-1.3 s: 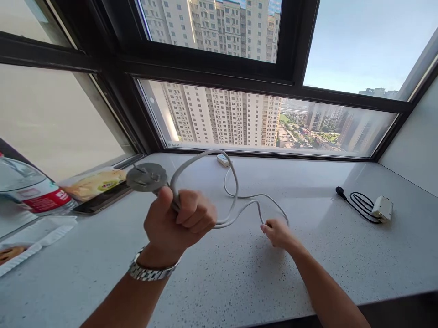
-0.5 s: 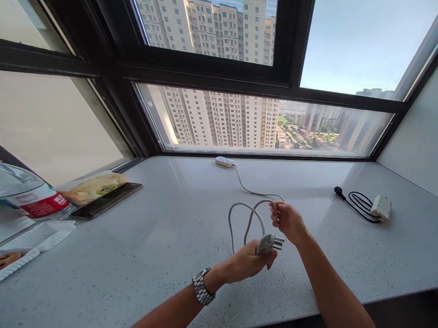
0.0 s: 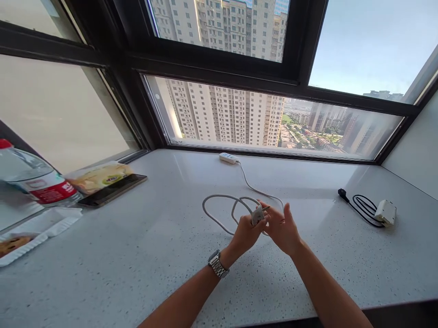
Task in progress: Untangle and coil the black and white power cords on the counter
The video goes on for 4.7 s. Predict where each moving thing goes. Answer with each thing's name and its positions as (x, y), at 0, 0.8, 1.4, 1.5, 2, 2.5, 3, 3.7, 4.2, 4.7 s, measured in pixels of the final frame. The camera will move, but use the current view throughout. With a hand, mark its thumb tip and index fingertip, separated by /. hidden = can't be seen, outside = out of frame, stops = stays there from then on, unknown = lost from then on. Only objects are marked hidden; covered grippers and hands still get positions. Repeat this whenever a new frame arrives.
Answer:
white power strip with white cord: (241, 200) (219, 218) (253, 206) (262, 209) (264, 208) (268, 216) (276, 207) (272, 202) (275, 210) (255, 204)
left hand: (268, 217)/(259, 228) (157, 168)/(150, 199) (263, 252)/(246, 253) (277, 253)/(258, 251) (279, 242)/(268, 247) (280, 269)/(270, 263) (280, 243)/(276, 239) (275, 218)/(272, 219) (283, 233)/(271, 239) (238, 196)/(234, 212)
right hand: (287, 202)/(258, 203) (274, 219)/(287, 223) (276, 202)/(275, 210) (277, 202)/(273, 208) (277, 203)/(263, 208) (267, 211)/(256, 223) (283, 203)/(278, 205) (280, 198)/(273, 210) (286, 205)/(273, 218) (281, 200)/(295, 193)

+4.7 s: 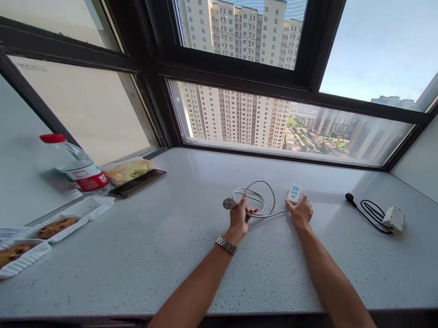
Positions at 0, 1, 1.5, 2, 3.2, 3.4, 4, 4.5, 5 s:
white power strip with white cord: (264, 202) (264, 206) (271, 205) (275, 198) (332, 179) stops
cream power strip with black cord: (381, 217) (381, 217) (381, 217) (381, 217) (376, 211) (376, 207) (379, 211) (372, 208) (365, 205)
left hand: (250, 194)/(246, 209) (249, 206)/(244, 200) (250, 208)/(247, 202) (251, 202)/(249, 194) (255, 210)/(256, 207) (255, 209)/(255, 207) (257, 208)/(258, 208) (256, 208)/(258, 211) (259, 210)/(261, 213)
right hand: (288, 201)/(302, 194) (269, 215)/(272, 200) (251, 225)/(251, 207) (269, 214)/(262, 206) (370, 201)/(375, 207) (368, 199)/(384, 199) (357, 209)/(358, 209) unknown

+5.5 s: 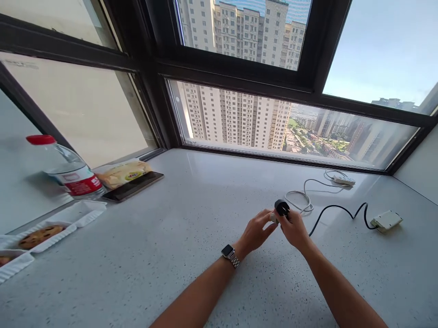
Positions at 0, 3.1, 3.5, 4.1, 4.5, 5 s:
white power strip with white cord: (311, 191) (299, 205) (300, 214) (300, 230) (295, 236) (302, 234)
cream power strip with black cord: (352, 217) (302, 242) (303, 242) (304, 240) (296, 240) (307, 225)
left hand: (278, 224)/(281, 213) (183, 202)/(168, 218) unknown
right hand: (277, 208)/(276, 221) (359, 205)/(358, 205) (282, 210)/(286, 196) (302, 227)/(302, 230) (293, 243)/(293, 233) (305, 226)/(304, 232)

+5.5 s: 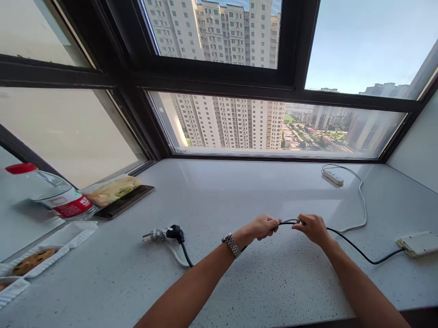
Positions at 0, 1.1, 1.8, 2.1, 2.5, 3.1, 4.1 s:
white power strip with white cord: (291, 222) (302, 201) (303, 208) (296, 216) (299, 226) (306, 231) (284, 236)
cream power strip with black cord: (291, 220) (334, 237) (314, 222) (310, 228) (315, 246) (314, 247) (291, 254)
left hand: (285, 217)/(274, 231) (268, 166)/(271, 185) (263, 200)/(266, 218) (251, 199)/(253, 208) (260, 204)/(263, 219) (279, 219)/(280, 204) (230, 177)/(219, 196)
right hand: (291, 222)/(297, 225) (352, 274)/(366, 289) (300, 187)/(297, 196) (296, 200)/(287, 207) (297, 208)/(288, 216) (284, 213)/(275, 213) (275, 242)/(275, 227)

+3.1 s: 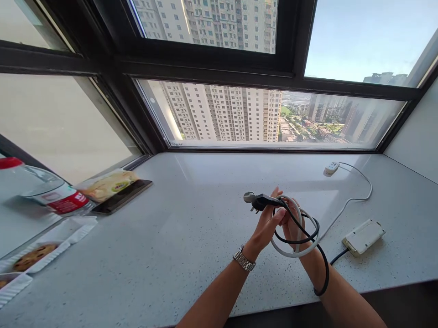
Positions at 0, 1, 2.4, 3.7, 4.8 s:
white power strip with white cord: (308, 219) (288, 222) (286, 210) (227, 191) (192, 165)
cream power strip with black cord: (317, 232) (295, 239) (286, 213) (217, 206) (192, 172)
left hand: (282, 208)/(282, 194) (232, 167)/(222, 185) (216, 198)/(211, 203) (214, 223)/(225, 215) (223, 179)/(218, 167)
right hand: (286, 202)/(278, 202) (279, 229)/(278, 215) (343, 215)/(333, 198) (234, 181)/(227, 177) (290, 200)/(297, 210)

